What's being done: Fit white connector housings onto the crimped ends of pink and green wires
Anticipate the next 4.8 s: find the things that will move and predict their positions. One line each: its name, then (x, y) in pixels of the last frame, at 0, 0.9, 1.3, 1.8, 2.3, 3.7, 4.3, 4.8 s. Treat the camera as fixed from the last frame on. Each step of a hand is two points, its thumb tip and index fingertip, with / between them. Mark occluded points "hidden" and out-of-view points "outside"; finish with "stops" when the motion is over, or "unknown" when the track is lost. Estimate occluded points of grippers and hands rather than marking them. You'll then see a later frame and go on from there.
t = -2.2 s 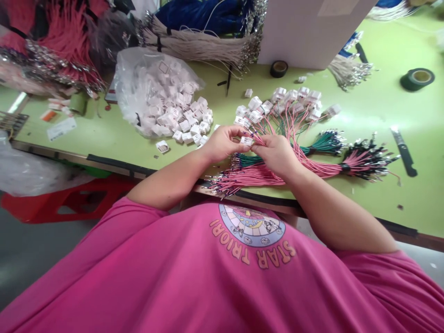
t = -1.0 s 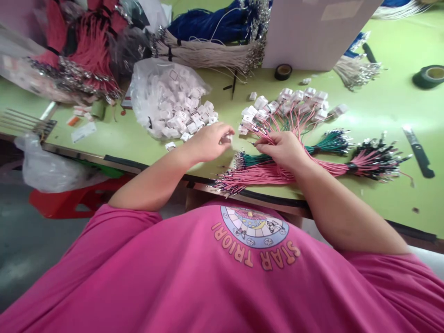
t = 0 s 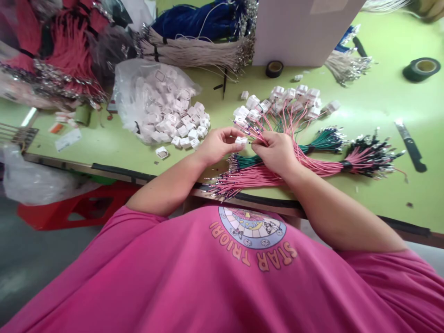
white connector housing: (241, 141) (237, 140) (236, 140) (237, 139) (238, 140) (239, 143) (239, 135) (236, 127)
pink and green crimped wires: (258, 135) (259, 132) (258, 134) (257, 135) (259, 139) (257, 140) (259, 134) (246, 145)
left hand: (246, 149)/(243, 138) (243, 142)/(239, 134) (242, 142)/(239, 134) (243, 143)/(241, 136) (242, 141)/(241, 134) (246, 143)/(240, 140) (242, 137)/(239, 130) (221, 131)/(222, 121)
right hand: (256, 146)/(255, 151) (259, 136)/(257, 140) (259, 143)/(259, 146) (256, 139)/(262, 150) (260, 144)/(276, 152) (253, 145)/(260, 151) (257, 137)/(259, 143) (248, 153)/(248, 158)

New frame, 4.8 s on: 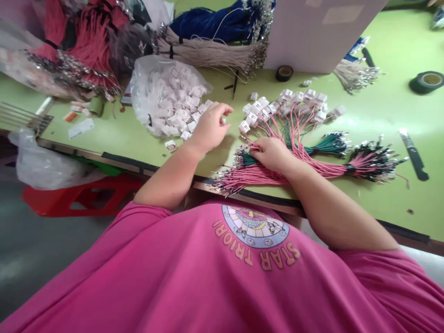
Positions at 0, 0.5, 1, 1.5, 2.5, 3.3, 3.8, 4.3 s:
white connector housing: hidden (228, 138) (245, 138) (243, 139) (246, 138) (247, 143) (249, 144) (245, 130)
pink and green crimped wires: (253, 144) (263, 135) (266, 135) (264, 135) (264, 135) (260, 144) (259, 147) (254, 142)
left hand: (230, 129)/(232, 119) (230, 144)/(230, 133) (247, 133)/(247, 134) (248, 143)/(247, 135) (252, 137)/(247, 134) (252, 144)/(250, 142) (256, 146)/(252, 141) (245, 134)/(247, 128)
right hand: (254, 152)/(254, 157) (258, 145)/(258, 146) (263, 142)/(270, 148) (262, 144)/(264, 149) (262, 144)/(263, 147) (258, 149)/(257, 155) (258, 151)/(254, 153) (253, 153)/(251, 156)

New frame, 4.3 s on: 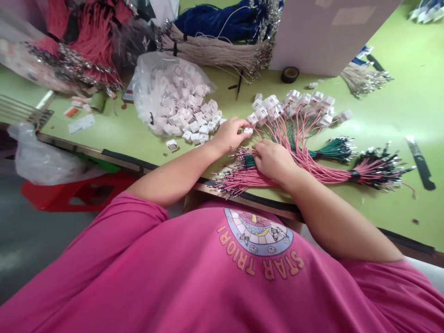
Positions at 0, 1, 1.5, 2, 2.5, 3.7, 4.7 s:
white connector housing: hidden (241, 132) (250, 140) stops
pink and green crimped wires: (257, 143) (262, 143) (266, 137) (264, 139) (265, 139) (271, 135) (265, 141)
left hand: (248, 135)/(250, 129) (239, 142)/(241, 127) (255, 147)/(252, 134) (255, 150)/(250, 138) (254, 151)/(250, 138) (252, 143)/(248, 134) (253, 149)/(248, 136)
right hand: (256, 155)/(253, 157) (261, 150)/(264, 150) (262, 144)/(265, 148) (262, 146)/(264, 152) (262, 146)/(264, 151) (271, 140)/(270, 143) (267, 149)/(266, 155)

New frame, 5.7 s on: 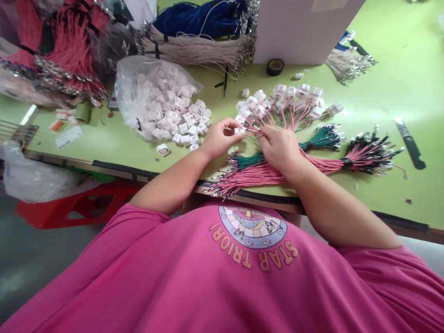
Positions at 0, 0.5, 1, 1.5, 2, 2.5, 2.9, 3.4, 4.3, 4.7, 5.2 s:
white connector housing: (240, 131) (247, 116) hidden hidden hidden hidden hidden hidden hidden hidden hidden
white connector housing: hidden hidden hidden (226, 133) (241, 134) (246, 143) (238, 133) (238, 132) (240, 133) (239, 124) (236, 131)
pink and green crimped wires: (257, 132) (247, 159) (252, 138) (254, 133) (259, 132) (258, 136) (260, 128) (258, 135) (253, 133) (246, 143) (248, 143)
left hand: (245, 140)/(240, 131) (246, 124)/(247, 115) (209, 131)/(208, 122) (228, 136)/(224, 130) (245, 142)/(244, 133) (251, 151)/(248, 139) (242, 136)/(240, 129) (241, 135)/(241, 128) (244, 136)/(242, 130) (237, 121)/(234, 109) (208, 124)/(206, 115)
right hand: (257, 137)/(251, 143) (250, 162)/(251, 167) (250, 146)/(254, 149) (253, 141)/(256, 143) (255, 139)/(258, 144) (253, 142)/(255, 147) (259, 131)/(257, 136) (258, 137)/(258, 143) (255, 140)/(251, 143) (245, 153)/(244, 155) (249, 146)/(247, 149)

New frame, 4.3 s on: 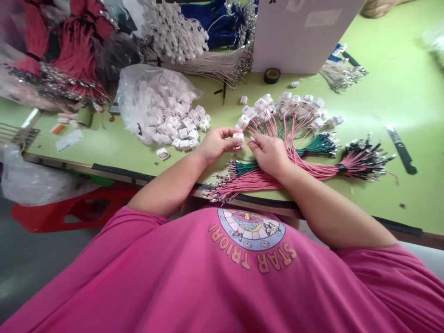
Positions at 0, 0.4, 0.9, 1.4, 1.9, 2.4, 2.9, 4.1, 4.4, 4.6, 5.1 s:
white connector housing: (238, 139) (237, 130) (235, 137) (235, 137) hidden hidden hidden hidden hidden hidden hidden
white connector housing: hidden hidden hidden (216, 126) (238, 142) (242, 148) (237, 139) (240, 144) (241, 145) (234, 137) (246, 118)
pink and green crimped wires: (251, 139) (244, 148) (245, 148) (251, 141) (253, 142) (252, 145) (251, 141) (250, 146) (251, 146) (250, 140) (246, 163)
left hand: (242, 141)/(240, 135) (235, 127)/(233, 115) (207, 130)/(205, 121) (220, 130)/(220, 126) (243, 148)/(243, 138) (247, 157)/(245, 145) (245, 147)/(241, 138) (248, 152)/(243, 143) (248, 152)/(243, 142) (242, 144)/(239, 136) (248, 126)/(250, 119)
right hand: (253, 145)/(249, 148) (243, 157)/(242, 159) (247, 151)/(245, 154) (250, 147)/(255, 155) (247, 147)/(249, 152) (247, 149)/(252, 156) (251, 145)/(251, 142) (249, 149)/(248, 156) (250, 148)/(248, 155) (251, 147)/(245, 152) (247, 167)/(245, 170)

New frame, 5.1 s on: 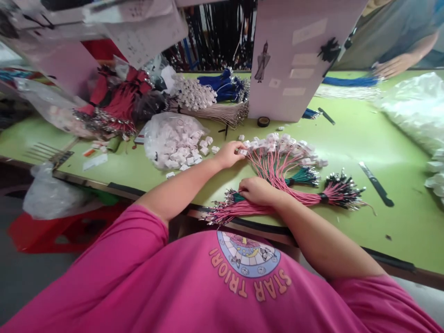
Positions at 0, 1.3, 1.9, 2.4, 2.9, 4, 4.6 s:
pink and green crimped wires: (241, 189) (249, 171) (248, 171) (246, 176) stops
left hand: (244, 158)/(246, 153) (241, 179)/(239, 169) (239, 181)/(237, 169) (243, 183)/(241, 173) (241, 179)/(240, 172) (238, 173)/(237, 167) (239, 178)/(235, 168)
right hand: (242, 192)/(240, 195) (247, 173)/(249, 175) (245, 175)/(252, 178) (243, 177)/(248, 181) (243, 176)/(246, 179) (250, 176)/(246, 177) (246, 179)/(248, 186)

